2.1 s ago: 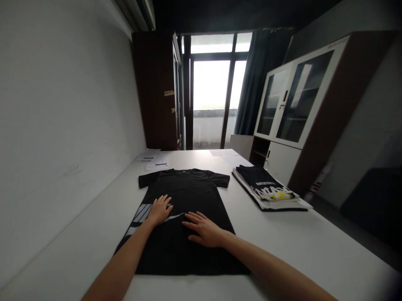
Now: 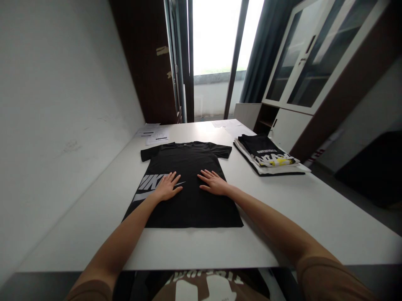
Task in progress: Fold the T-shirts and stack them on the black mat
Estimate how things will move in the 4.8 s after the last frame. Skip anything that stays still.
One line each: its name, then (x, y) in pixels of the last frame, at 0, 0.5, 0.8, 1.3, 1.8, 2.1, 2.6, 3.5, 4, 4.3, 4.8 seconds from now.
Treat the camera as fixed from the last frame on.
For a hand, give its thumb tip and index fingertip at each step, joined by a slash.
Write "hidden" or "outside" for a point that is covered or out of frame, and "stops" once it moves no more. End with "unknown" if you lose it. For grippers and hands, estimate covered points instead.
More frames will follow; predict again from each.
right hand: (200, 188)/(197, 175) (201, 187)/(197, 176) (201, 186)/(198, 176) (201, 187)/(197, 176) (198, 196)/(192, 182) (199, 195)/(192, 182) unknown

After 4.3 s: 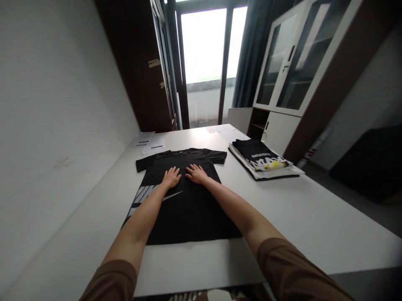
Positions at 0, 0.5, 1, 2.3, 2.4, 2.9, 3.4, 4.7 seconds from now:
left hand: (181, 175)/(180, 169) (166, 174)/(162, 169) (155, 175)/(150, 171) (194, 196)/(195, 185) (207, 207)/(209, 193) (246, 267)/(253, 238) (198, 230)/(204, 211) (195, 231)/(200, 210)
right hand: (186, 175)/(187, 168) (196, 170)/(198, 163) (200, 169)/(203, 163) (218, 165)/(216, 163) (220, 164)/(216, 163) (218, 165)/(216, 165) (217, 166)/(216, 165) (218, 165)/(221, 161)

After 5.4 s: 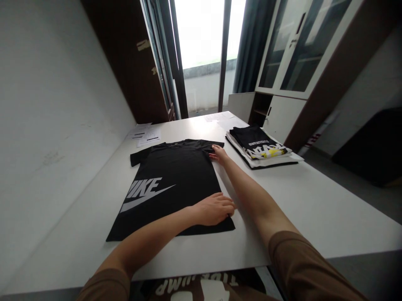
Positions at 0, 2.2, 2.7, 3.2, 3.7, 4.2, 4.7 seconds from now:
black Nike T-shirt: (175, 184) (160, 181) (149, 180) (149, 179) (141, 178) (141, 179) (137, 179)
left hand: (227, 216)/(232, 218) (204, 211)/(208, 211) (175, 213)/(181, 215) (175, 214)/(179, 214) (173, 215)/(179, 215) (175, 220)/(178, 219) (175, 220)/(178, 217)
right hand: (212, 146)/(212, 145) (194, 134)/(192, 130) (172, 141)/(172, 139) (165, 145)/(165, 144) (160, 144)/(162, 139) (158, 154)/(162, 148) (161, 150)/(162, 149)

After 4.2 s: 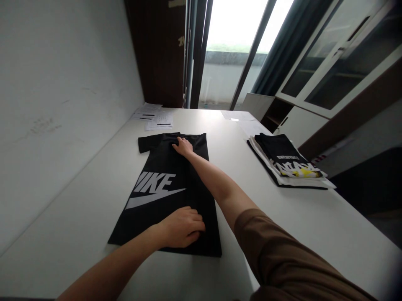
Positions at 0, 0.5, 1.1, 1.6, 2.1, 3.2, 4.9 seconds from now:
black Nike T-shirt: (172, 186) (171, 188) (173, 191) (185, 195) (185, 195) (185, 195) (182, 191)
left hand: (198, 235)/(202, 235) (197, 236)/(201, 233) (210, 234)/(211, 230) (223, 255)/(230, 233) (236, 281)/(242, 250) (193, 209)/(196, 193) (159, 231)/(160, 232)
right hand: (172, 145)/(177, 139) (177, 142)/(177, 140) (193, 146)/(195, 141) (197, 143)/(202, 138) (196, 145)/(199, 140) (193, 165)/(192, 156) (164, 126)/(161, 127)

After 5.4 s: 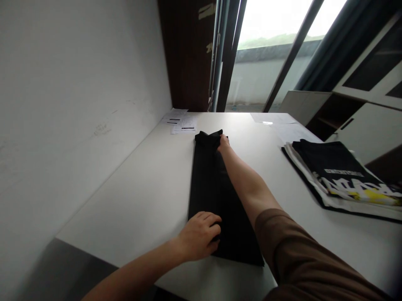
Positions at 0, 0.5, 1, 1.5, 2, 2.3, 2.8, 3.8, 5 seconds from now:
black Nike T-shirt: (217, 192) (224, 192) (223, 192) (223, 193) (222, 193) (222, 193) (222, 193) (222, 193) (222, 200)
left hand: (219, 243)/(219, 237) (223, 228)/(224, 228) (230, 248)/(233, 232) (230, 251)/(238, 229) (233, 258)/(243, 238) (231, 257)/(243, 236) (232, 254)/(243, 232) (238, 246)/(249, 225) (194, 210)/(213, 211)

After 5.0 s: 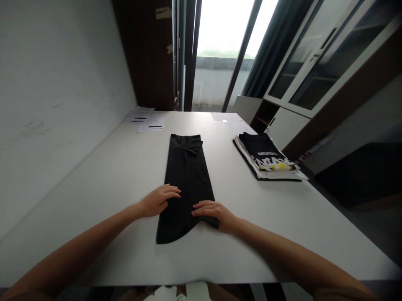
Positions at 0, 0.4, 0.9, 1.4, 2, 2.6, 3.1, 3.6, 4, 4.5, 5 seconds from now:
black Nike T-shirt: (187, 186) (187, 184) (191, 222) (191, 190) (193, 176) (196, 176) (192, 176) stops
left hand: (164, 201)/(181, 198) (167, 222)/(181, 204) (166, 208)/(171, 219) (175, 158)/(181, 160) (177, 152)/(181, 156) (189, 165)/(191, 157) (187, 160)/(184, 153) (191, 171)/(191, 162) (178, 165)/(175, 157) (174, 163)/(171, 156) (177, 170)/(176, 162)
right hand: (203, 224)/(191, 217) (205, 206)/(213, 213) (213, 200)/(205, 203) (198, 159)/(198, 160) (199, 155)/(201, 154) (204, 153)/(203, 147) (190, 164)/(190, 156) (192, 162)/(191, 157) (197, 158)/(198, 151) (184, 174)/(181, 164) (198, 166)/(199, 156)

